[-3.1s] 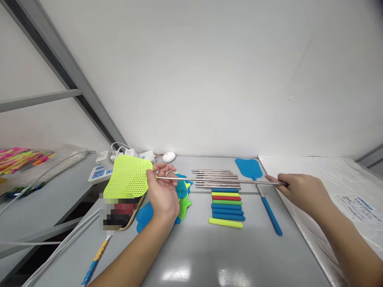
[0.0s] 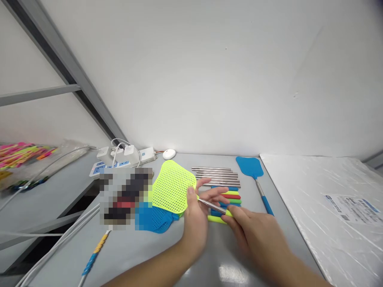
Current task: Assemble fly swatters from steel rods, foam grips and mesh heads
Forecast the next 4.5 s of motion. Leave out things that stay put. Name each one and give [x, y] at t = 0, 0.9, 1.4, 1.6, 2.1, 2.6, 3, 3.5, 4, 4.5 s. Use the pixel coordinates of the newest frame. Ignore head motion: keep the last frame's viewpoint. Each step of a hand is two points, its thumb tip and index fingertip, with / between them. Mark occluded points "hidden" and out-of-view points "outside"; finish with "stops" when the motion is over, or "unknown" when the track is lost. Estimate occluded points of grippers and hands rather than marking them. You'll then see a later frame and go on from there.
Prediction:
yellow-green fly swatter: [205, 202] [220, 183] [253, 184] [277, 177] [279, 190] [274, 186] [274, 187] [269, 189] stops
telescopic steel rod: [212, 168] [212, 168] [212, 168] [212, 168] [212, 168] [212, 168] [212, 168] [209, 169] [208, 169] [214, 157]
left hand: [189, 184]/[207, 179] [213, 168]/[231, 168] [253, 177]/[266, 183] [270, 204]/[271, 197] [239, 226]/[248, 223] [235, 222]/[241, 219] [233, 220]/[235, 220] [235, 230]/[224, 231] [215, 210]/[209, 213] [213, 218]/[207, 220]
right hand: [228, 216]/[233, 225] [234, 199]/[237, 217] [260, 200]/[253, 208] [281, 197]/[274, 195] [282, 199]/[278, 199] [273, 194]/[272, 188] [272, 191]/[274, 184] [214, 166]/[215, 168] [208, 167]/[209, 169] [214, 159]/[215, 158]

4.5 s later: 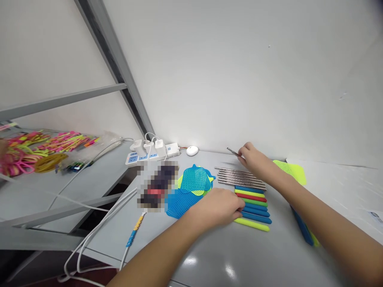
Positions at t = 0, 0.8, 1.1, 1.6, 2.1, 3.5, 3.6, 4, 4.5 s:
telescopic steel rod: [241, 155] [259, 204] [263, 203] [285, 187] [283, 198] [335, 187] [336, 188] [326, 190] [317, 198]
blue foam grip: [256, 218] [256, 218] [252, 210] [269, 184] [263, 190] [254, 204] [253, 204] [251, 208] [249, 206]
left hand: [240, 214]/[234, 215] [242, 202]/[240, 202] [251, 209]/[240, 207] [252, 223]/[244, 218] [258, 219]/[248, 212] [253, 213]/[247, 217] [254, 212]/[247, 217] [258, 215]/[246, 217] [257, 212]/[247, 214]
right hand: [240, 157]/[240, 157] [254, 221]/[249, 200] [263, 206]/[267, 208] [273, 189]/[283, 198] [266, 197]/[276, 206] [346, 168]/[324, 182] [345, 169]/[322, 183] [330, 171]/[311, 185] [308, 178]/[293, 189]

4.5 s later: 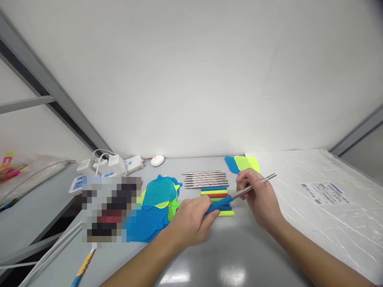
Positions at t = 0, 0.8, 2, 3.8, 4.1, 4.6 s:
telescopic steel rod: [248, 189] [232, 204] [223, 226] [227, 246] [182, 228] [137, 254]
blue foam grip: [216, 206] [201, 209] [217, 259] hidden [207, 242] [166, 264]
left hand: [216, 213]/[208, 217] [167, 179]/[191, 177] [212, 218]/[229, 206] [224, 244]/[226, 256] [154, 218]/[169, 222] [101, 234]/[116, 237]
right hand: [246, 172]/[239, 184] [234, 186]/[222, 208] [207, 216]/[217, 238] unknown

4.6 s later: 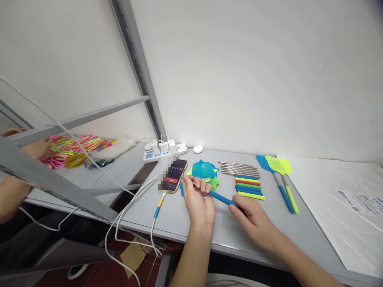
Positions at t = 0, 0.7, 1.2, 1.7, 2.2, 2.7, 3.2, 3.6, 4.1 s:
telescopic steel rod: [206, 191] [192, 190] [187, 186] [193, 190] [187, 181] [234, 163] [248, 180] stops
blue foam grip: [225, 200] [206, 195] [201, 193] [206, 198] [203, 191] [224, 173] [237, 189] [235, 193] [232, 195]
blue mesh swatter head: [203, 170] [203, 170] [203, 170] [204, 174] [207, 177] [271, 150] [276, 166] stops
left hand: [187, 175]/[194, 179] [175, 178]/[182, 180] [178, 176]/[184, 181] [182, 177]/[187, 182] [177, 170]/[184, 173] [246, 147]/[253, 157] [256, 171]/[266, 182] [259, 173]/[267, 178] [261, 174]/[261, 178]
right hand: [230, 206]/[241, 216] [210, 201]/[217, 204] [213, 201]/[204, 172] [212, 187]/[206, 177] [219, 184]/[211, 181] [284, 146]/[280, 144] [286, 159]/[280, 157] [288, 160]/[283, 155] [290, 161]/[284, 155]

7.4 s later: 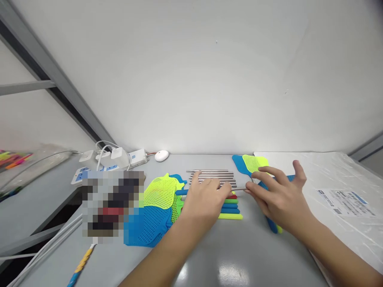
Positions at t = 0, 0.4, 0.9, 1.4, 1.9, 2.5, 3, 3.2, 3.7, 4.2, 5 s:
telescopic steel rod: [227, 191] [226, 189] [227, 186] [231, 190] [231, 190] [228, 195] [224, 187] [227, 186] [268, 200] [252, 191] [227, 194]
blue foam grip: [187, 192] [183, 190] [177, 186] [183, 192] [177, 187] [160, 194] [146, 191] [155, 193] [180, 193] [163, 183] [141, 185]
blue mesh swatter head: [286, 180] [287, 185] [312, 179] [318, 188] [326, 197] [330, 196] [341, 185] [334, 177] [379, 204] [381, 203] [365, 212]
left hand: [227, 192]/[226, 193] [225, 191]/[222, 192] [221, 188]/[217, 189] [227, 193]/[221, 195] [221, 191]/[212, 193] [238, 204]/[223, 197] [211, 183]/[204, 179] [218, 187]/[210, 177] [228, 193]/[218, 197] [206, 180]/[197, 190] [214, 182]/[205, 191]
right hand: [252, 186]/[251, 189] [245, 188]/[243, 186] [257, 183]/[254, 185] [251, 192]/[239, 188] [250, 191]/[245, 190] [248, 195]/[247, 194] [259, 188]/[261, 187] [254, 189]/[258, 184] [245, 199]/[249, 197] [252, 192]/[255, 191] [245, 197]/[243, 196]

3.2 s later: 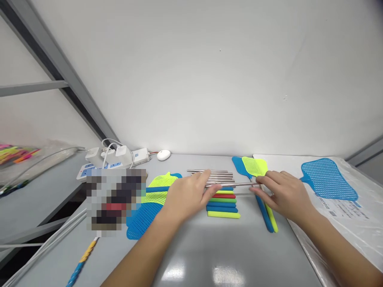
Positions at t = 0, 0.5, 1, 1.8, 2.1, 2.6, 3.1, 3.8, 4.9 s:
telescopic steel rod: [226, 185] [265, 200] [250, 190] [227, 192] [225, 188] [232, 197] [235, 191] [217, 192] [182, 177]
blue foam grip: [158, 189] [181, 190] [165, 180] [145, 181] [133, 174] [136, 187] [129, 177] [104, 168] [67, 156]
blue mesh swatter head: [327, 179] [366, 204] [368, 202] [353, 211] [361, 208] [357, 207] [354, 204] [348, 216] [330, 198]
left hand: [217, 186]/[210, 177] [227, 192]/[217, 195] [206, 179]/[198, 188] [214, 181]/[205, 190] [196, 171]/[186, 183] [232, 190]/[225, 198] [208, 177]/[202, 182] [213, 179]/[205, 189] [210, 177]/[202, 185]
right hand: [252, 189]/[256, 185] [243, 198]/[247, 196] [250, 191]/[253, 191] [243, 196]/[242, 195] [251, 192]/[250, 192] [240, 200]/[246, 203] [244, 194]/[249, 196] [244, 196]/[246, 197] [252, 191]/[255, 191]

